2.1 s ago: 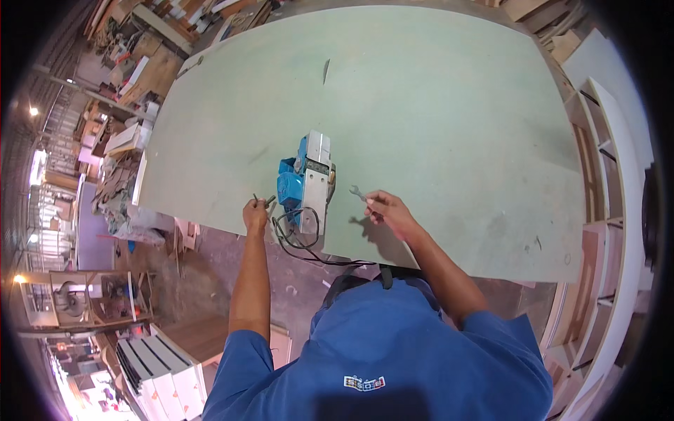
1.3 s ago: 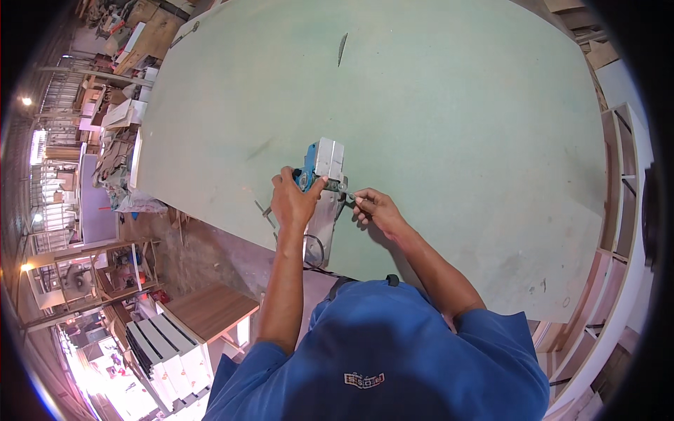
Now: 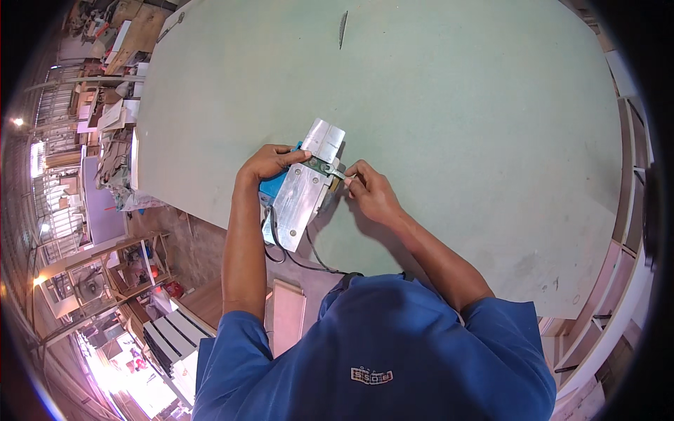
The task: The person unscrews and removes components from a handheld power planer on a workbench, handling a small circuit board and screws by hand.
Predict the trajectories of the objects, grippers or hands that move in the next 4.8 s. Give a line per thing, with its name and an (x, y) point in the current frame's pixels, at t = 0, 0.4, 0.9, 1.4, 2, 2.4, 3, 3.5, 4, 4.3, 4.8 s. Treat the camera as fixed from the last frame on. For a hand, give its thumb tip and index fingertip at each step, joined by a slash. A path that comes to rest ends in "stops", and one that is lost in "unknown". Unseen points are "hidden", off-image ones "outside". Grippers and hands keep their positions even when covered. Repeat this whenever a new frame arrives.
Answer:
small open-end wrench: (340, 175) (337, 173) (339, 172) (341, 173) (342, 173) (341, 170) (341, 169) (331, 161) (322, 161) stops
left hand: (310, 155)/(303, 159) (309, 154)/(301, 159) (311, 155)/(302, 161) (311, 156)/(302, 162) (311, 158)/(301, 161) (311, 160)/(301, 161) (312, 157)/(307, 156) (308, 129)/(302, 142) (317, 124)/(306, 138) (317, 124)/(307, 139) (327, 131)/(312, 148)
right hand: (347, 182)/(347, 181) (345, 180)/(346, 177) (349, 175)/(348, 174) (349, 175)/(349, 176) (350, 176)/(352, 178) (348, 173)/(356, 175) (348, 172)/(355, 173) (335, 161)/(341, 164) (324, 162)/(343, 166) (319, 162)/(344, 163) (322, 165)/(346, 159)

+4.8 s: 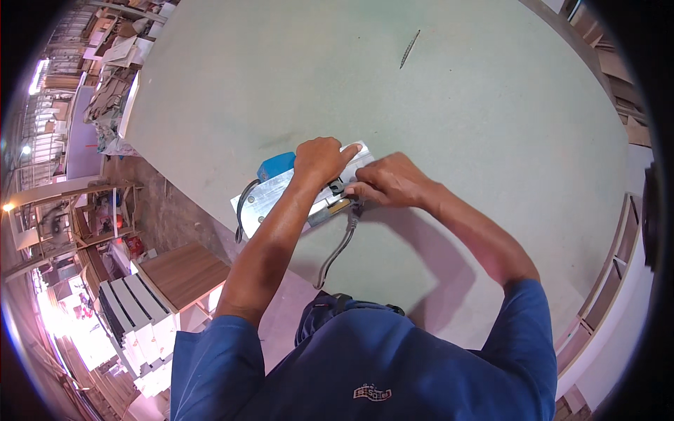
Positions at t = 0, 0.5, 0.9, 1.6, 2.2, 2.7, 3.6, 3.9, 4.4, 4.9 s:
blue and silver power planer: (314, 194) (311, 180) (312, 182) (312, 189) (307, 197) (312, 193) (317, 192) stops
small open-end wrench: (345, 187) (352, 187) (349, 186) (348, 187) (347, 183) (352, 161) (348, 185) stops
left hand: (359, 149)/(334, 160) (334, 161)/(324, 147) (333, 165)/(309, 158) (333, 167)/(311, 162) (330, 172)/(310, 168) (333, 170)/(314, 167) (331, 164)/(315, 162) (332, 163)/(314, 163) (331, 163)/(313, 161) (325, 169)/(316, 165)
right hand: (350, 191)/(373, 190) (358, 188)/(370, 197) (353, 181)/(368, 194) (352, 192)/(365, 197) (356, 183)/(372, 181) (363, 157)/(375, 157) (353, 189)/(364, 189) (352, 187)/(362, 185) (349, 190)/(359, 186) (346, 193)/(356, 189)

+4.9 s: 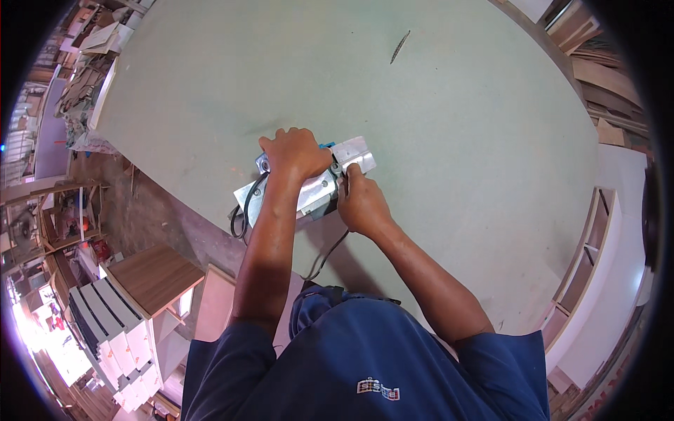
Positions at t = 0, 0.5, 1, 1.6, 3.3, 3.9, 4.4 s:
small open-end wrench: (342, 175) (343, 170) (344, 170) (344, 168) (341, 172) (342, 176) (333, 156)
right hand: (339, 182)/(348, 178) (351, 182)/(354, 173) (350, 179)/(355, 174) (351, 170)/(361, 171) (350, 173)/(356, 184) (349, 177)/(349, 176) (345, 152)/(351, 146)

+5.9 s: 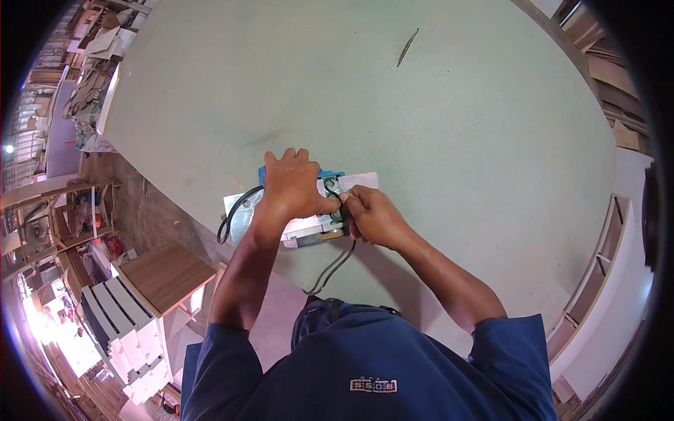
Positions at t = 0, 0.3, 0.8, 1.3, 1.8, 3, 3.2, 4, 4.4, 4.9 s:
small open-end wrench: (337, 193) (337, 192) (337, 191) (339, 187) (336, 171) (344, 204) (344, 203) (354, 211) (360, 216) (350, 215)
left hand: (329, 207)/(309, 183) (331, 206)/(309, 183) (329, 204)/(309, 180) (329, 205)/(313, 190) (329, 212)/(312, 191) (330, 211)/(309, 184) (329, 211)/(308, 184) (333, 217)/(316, 191) (326, 194)/(307, 182) (328, 184)/(307, 179)
right hand: (343, 196)/(350, 215) (344, 196)/(348, 215) (343, 196)/(352, 206) (350, 195)/(362, 198) (343, 174)/(350, 168) (354, 201)/(354, 209) (353, 199)/(356, 204) (319, 177)/(312, 174) (371, 206)/(372, 208) (360, 209)/(361, 217)

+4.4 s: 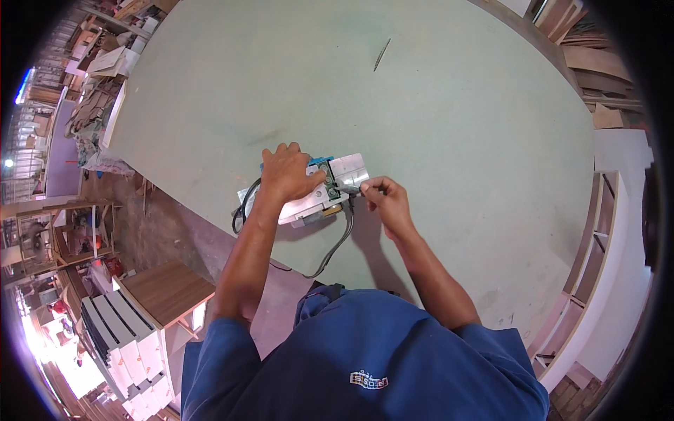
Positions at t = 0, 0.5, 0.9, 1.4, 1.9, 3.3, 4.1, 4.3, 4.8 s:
small open-end wrench: (352, 191) (343, 190) (344, 189) (342, 177) (329, 168) hidden (391, 213) stops
left hand: (321, 178)/(305, 170) (323, 169)/(305, 168) (323, 169)/(305, 167) (322, 169)/(304, 167) (322, 170)/(302, 168) (321, 170)/(304, 167) (323, 167)/(303, 162) stops
right hand: (361, 186)/(362, 188) (352, 190)/(354, 197) (352, 188)/(357, 198) (350, 173)/(362, 173) (334, 167)/(339, 162) (330, 167)/(332, 161) (335, 192)/(341, 188) stops

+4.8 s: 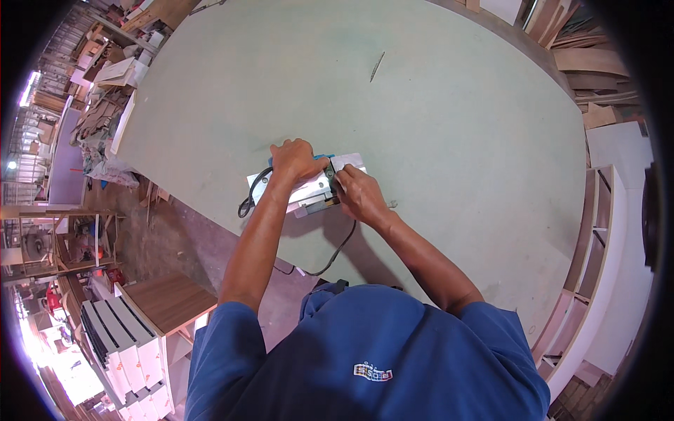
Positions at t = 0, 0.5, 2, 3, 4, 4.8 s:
left hand: (325, 164)/(307, 163) (323, 158)/(306, 162) (306, 150)/(285, 160) stops

